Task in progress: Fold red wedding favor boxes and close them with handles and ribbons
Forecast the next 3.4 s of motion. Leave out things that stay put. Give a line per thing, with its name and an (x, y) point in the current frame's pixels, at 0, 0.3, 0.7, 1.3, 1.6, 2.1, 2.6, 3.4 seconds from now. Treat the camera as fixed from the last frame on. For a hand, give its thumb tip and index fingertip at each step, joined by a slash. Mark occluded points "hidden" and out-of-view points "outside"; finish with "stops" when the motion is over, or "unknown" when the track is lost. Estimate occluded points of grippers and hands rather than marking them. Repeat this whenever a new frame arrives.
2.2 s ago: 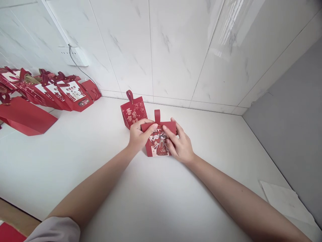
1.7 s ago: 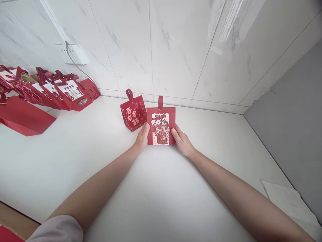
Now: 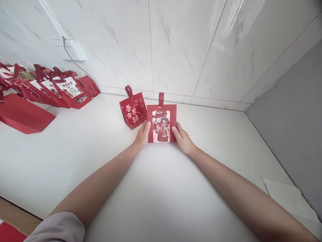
left hand: (149, 122)/(155, 120) (149, 122)/(155, 120) (149, 122)/(155, 119) (149, 122)/(155, 119) (149, 122)/(155, 120) (149, 122)/(155, 120) (149, 122)/(146, 116) (159, 133)/(162, 118)

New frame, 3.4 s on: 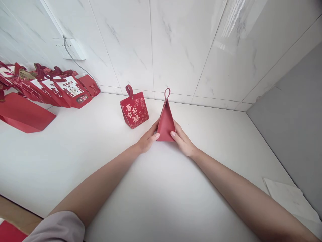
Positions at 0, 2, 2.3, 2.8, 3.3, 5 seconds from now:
left hand: (160, 133)/(162, 117) (156, 126)/(158, 116) (157, 127)/(151, 113) (150, 121)/(155, 118) (151, 121)/(155, 119) unknown
right hand: (171, 131)/(167, 117) (176, 125)/(175, 114) (173, 126)/(171, 123) (172, 127)/(167, 120) (172, 127)/(167, 120) (173, 127)/(170, 136)

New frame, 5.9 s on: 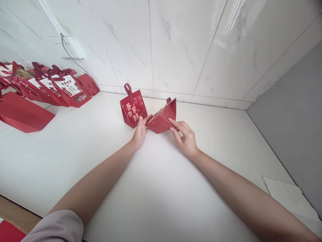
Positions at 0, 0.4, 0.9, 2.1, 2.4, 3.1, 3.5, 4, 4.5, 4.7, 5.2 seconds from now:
red favor box with wedding couple illustration: (162, 118) (158, 117) (161, 116) (164, 128) (165, 126) (167, 125) (168, 122) (162, 122) (163, 121) (162, 121) (159, 126)
left hand: (141, 116)/(154, 113) (153, 125)/(152, 109) (150, 122)/(155, 111) (160, 133)/(162, 116) (160, 134)/(163, 118) (160, 132)/(163, 119) (159, 130)/(152, 112) (150, 121)/(156, 116) (150, 120)/(157, 117) (150, 121)/(156, 116) (140, 118)/(149, 110)
right hand: (172, 130)/(168, 121) (174, 133)/(163, 132) (174, 134)/(164, 131) (171, 132)/(170, 118) (173, 129)/(170, 117) (175, 126)/(170, 117) (175, 124)/(176, 123) (175, 123)/(174, 128) (176, 123)/(175, 128) (176, 123)/(175, 128) (181, 120)/(177, 128)

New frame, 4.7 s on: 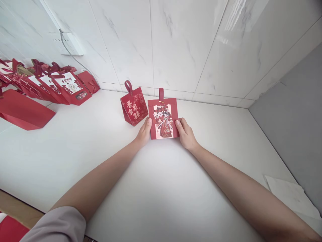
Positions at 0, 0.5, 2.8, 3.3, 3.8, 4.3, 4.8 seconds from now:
red floral favor box with gold Chinese characters: (134, 106) (134, 106) (134, 106) (134, 106) (134, 106) (153, 117) (159, 121)
left hand: (150, 118)/(157, 114) (141, 115)/(149, 108) unknown
right hand: (176, 121)/(175, 126) (182, 118)/(178, 126) (182, 128)/(180, 133) (180, 128)/(179, 134) (177, 126)/(176, 133) (170, 126)/(174, 115) (168, 127)/(166, 120)

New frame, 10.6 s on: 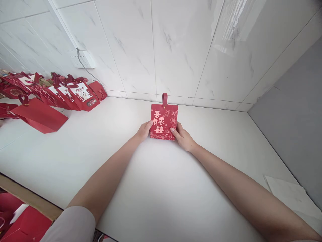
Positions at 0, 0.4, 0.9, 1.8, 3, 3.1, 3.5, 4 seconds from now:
left hand: (153, 120)/(159, 124) (153, 120)/(159, 124) (157, 121)/(160, 116) (163, 128)/(164, 120) stops
right hand: (171, 128)/(171, 121) (172, 128)/(172, 119) (165, 140)/(175, 113) (171, 131)/(176, 118) (172, 132)/(168, 130) stops

